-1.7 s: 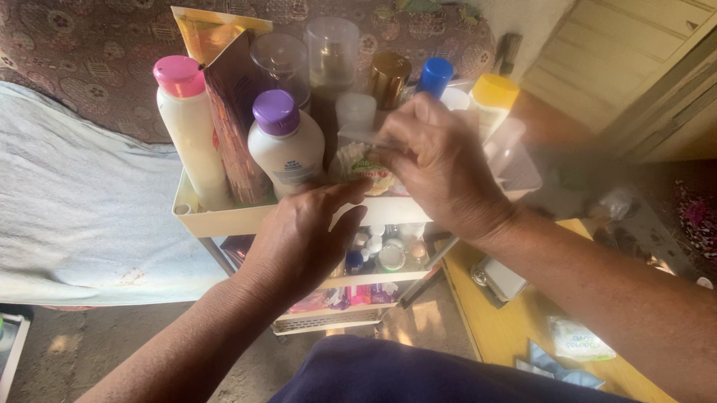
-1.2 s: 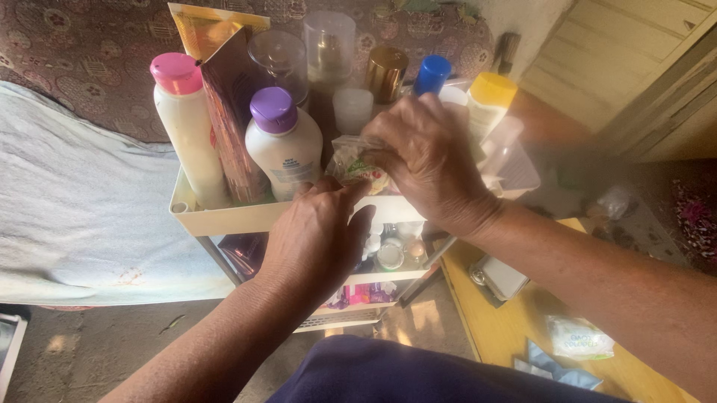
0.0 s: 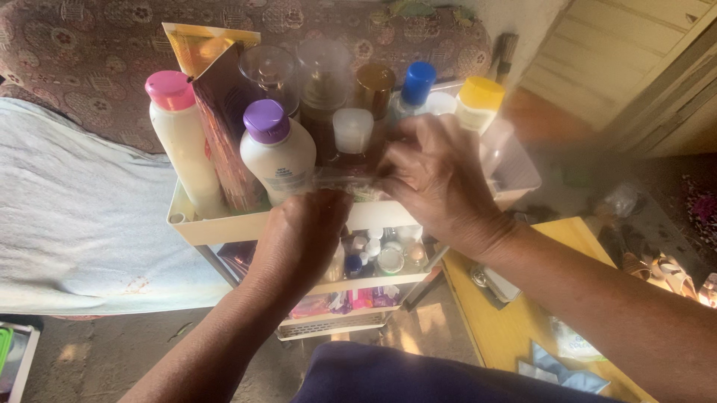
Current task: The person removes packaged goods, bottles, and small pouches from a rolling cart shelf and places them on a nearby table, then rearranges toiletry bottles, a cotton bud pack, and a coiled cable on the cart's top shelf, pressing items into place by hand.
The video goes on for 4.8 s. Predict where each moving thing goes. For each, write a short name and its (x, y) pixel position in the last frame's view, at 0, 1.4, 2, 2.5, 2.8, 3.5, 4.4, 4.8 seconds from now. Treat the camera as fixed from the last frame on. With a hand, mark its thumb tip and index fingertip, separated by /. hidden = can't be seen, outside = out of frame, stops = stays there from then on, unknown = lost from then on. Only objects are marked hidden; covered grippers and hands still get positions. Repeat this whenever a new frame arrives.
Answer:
white bottle with purple cap: (278, 152) (278, 152) (278, 152) (278, 152) (278, 152) (278, 152) (285, 158) (291, 163)
shiny pink tube: (227, 129) (227, 129) (227, 129) (227, 129) (227, 129) (227, 129) (224, 148) (226, 134)
left hand: (337, 208)/(338, 210) (409, 211)/(407, 144) (189, 225)/(103, 181) (193, 118)/(123, 100) (212, 152)/(117, 107) (216, 112)/(227, 62) (245, 106)/(251, 89) (216, 153)/(167, 81)
right hand: (374, 190)/(381, 177) (444, 191)/(435, 176) (541, 124)/(539, 92) (491, 107)/(480, 87) (520, 115)/(521, 97) (413, 166)/(403, 152) (277, 131)/(278, 101) (272, 88)/(269, 70)

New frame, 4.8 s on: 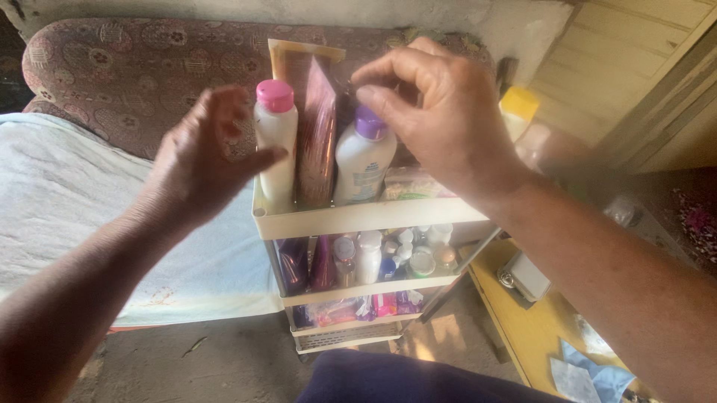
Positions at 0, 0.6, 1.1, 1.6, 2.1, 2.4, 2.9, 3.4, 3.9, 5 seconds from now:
clear bag with coiled cable: hidden hidden hidden hidden outside outside outside outside outside (463, 258)
left hand: (284, 156)/(245, 92) (300, 173)/(267, 124) (297, 184)/(263, 122) (429, 294)/(406, 254) outside/(695, 375) outside/(663, 396) outside/(640, 391) outside outside/(691, 281) (381, 262)/(390, 277)
right hand: (362, 95)/(359, 81) (332, 99)/(323, 92) (353, 94)/(338, 72) (521, 263)/(508, 234) outside/(675, 390) outside outside outside outside (459, 262)/(443, 234)

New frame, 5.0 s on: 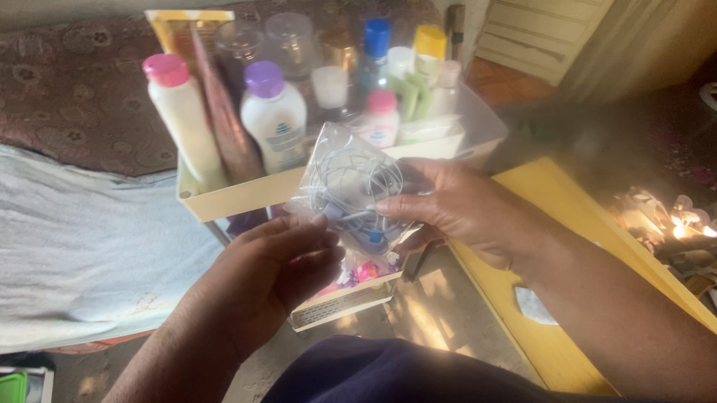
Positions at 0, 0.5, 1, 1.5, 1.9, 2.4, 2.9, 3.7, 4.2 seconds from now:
clear bag with coiled cable: (356, 190) (250, 190) (234, 185) (229, 204) (228, 204) (202, 138) (197, 144) (209, 149) (211, 154)
left hand: (310, 218)/(327, 231) (241, 234)/(270, 218) (239, 238)/(261, 244) (220, 215)/(254, 227) (229, 229)/(248, 241) (210, 169)/(210, 161) (218, 170)/(211, 154) (226, 174)/(218, 168) (221, 178)/(217, 167)
right hand: (382, 202)/(373, 181) (312, 192)/(305, 179) (287, 192)/(280, 181) (286, 206)/(292, 191) (283, 229)/(289, 223) (270, 168)/(272, 144) (282, 175)/(280, 170) (238, 193)/(230, 181) (264, 134)/(258, 131)

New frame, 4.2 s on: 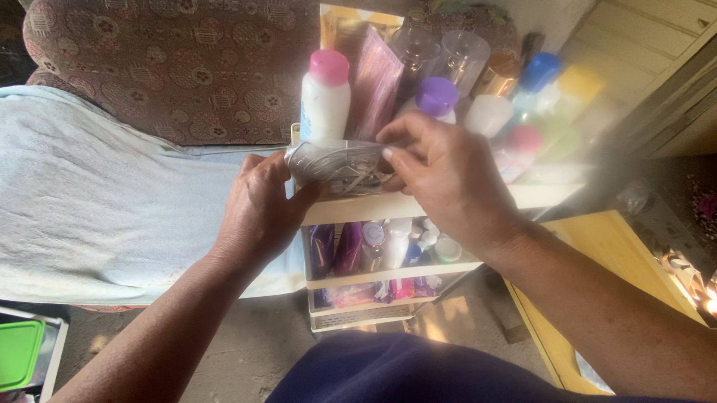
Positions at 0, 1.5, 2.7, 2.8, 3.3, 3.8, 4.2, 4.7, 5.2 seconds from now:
clear bag with coiled cable: (342, 167) (339, 169) (353, 181) stops
tall white bottle with pink cap: (325, 103) (325, 103) (325, 103) (325, 103) (325, 103) (331, 106) (332, 98) (342, 123) (342, 123)
left hand: (318, 183)/(313, 171) (315, 188)/(307, 177) (313, 176)/(310, 177) (314, 175)/(312, 180) (326, 175)/(298, 149) (349, 121)/(299, 63) (353, 113)/(298, 40) (394, 83)/(416, 33) (410, 81)/(407, 55)
right hand: (391, 153)/(381, 148) (370, 201)/(363, 191) (403, 184)/(391, 166) (392, 181)/(381, 156) (413, 189)/(401, 158) (426, 103)/(411, 85) (407, 72)/(419, 25) (435, 72)/(416, 21) (444, 74)/(446, 30)

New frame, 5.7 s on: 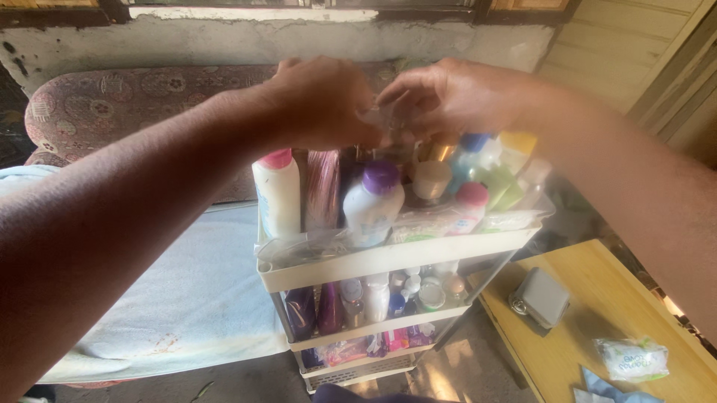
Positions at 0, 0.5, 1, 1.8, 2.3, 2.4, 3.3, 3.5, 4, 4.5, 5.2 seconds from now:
clear pack of cotton buds: (423, 226) (423, 226) (423, 226) (413, 228) (407, 229) (403, 230) (397, 230) (393, 235) (372, 240) (375, 237) (379, 237)
white bottle with purple cap: (373, 205) (373, 205) (373, 205) (370, 199) (369, 196) (370, 195) (365, 196) (369, 196) (369, 196) (371, 195) (370, 190)
left hand: (374, 152)/(348, 134) (367, 162)/(346, 150) (354, 166)/(359, 145) (378, 169)/(386, 104) (379, 157)/(408, 111) (380, 155)/(410, 108) (376, 152)/(402, 102) (376, 151)/(402, 105) (377, 155)/(404, 109) (384, 159)/(407, 117) (398, 158)/(398, 112)
right hand: (407, 133)/(380, 106) (398, 156)/(376, 118) (395, 165)/(379, 100) (396, 232)/(382, 206) (410, 221)/(393, 198) (413, 234)/(397, 209) (397, 230)/(391, 206) (395, 229)/(396, 228) (391, 225)/(379, 208) (396, 233)/(403, 222) (432, 124)/(429, 101)

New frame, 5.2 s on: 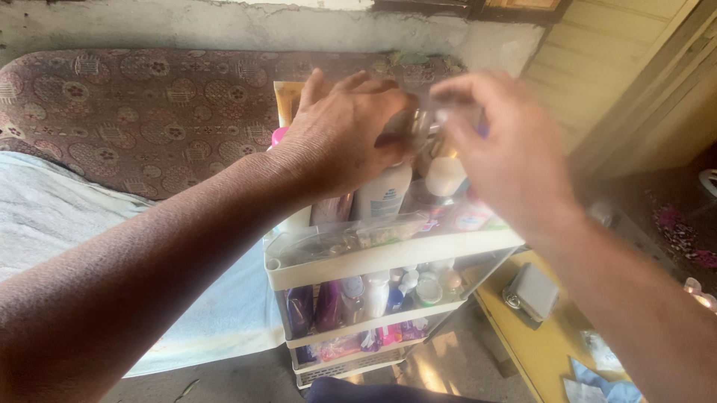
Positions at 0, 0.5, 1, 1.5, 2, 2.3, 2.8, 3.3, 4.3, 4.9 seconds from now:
white and green cotton packet: (602, 350) (602, 350) (602, 350) (602, 350) (602, 350) (602, 350) (605, 382) (643, 401) outside (603, 386)
white bottle with purple cap: (383, 186) (384, 185) (393, 205) stops
left hand: (413, 153)/(413, 105) (413, 164)/(402, 103) (412, 187)/(406, 105) (562, 199)/(571, 155) (591, 396)/(592, 368) outside (595, 376)/(601, 370) (627, 385)/(627, 388) outside outside/(589, 294)
right hand: (451, 118)/(448, 94) (429, 123)/(413, 94) (420, 151)/(422, 102) (520, 215)/(534, 161) outside outside outside outside outside/(680, 336) (585, 335)/(551, 324)

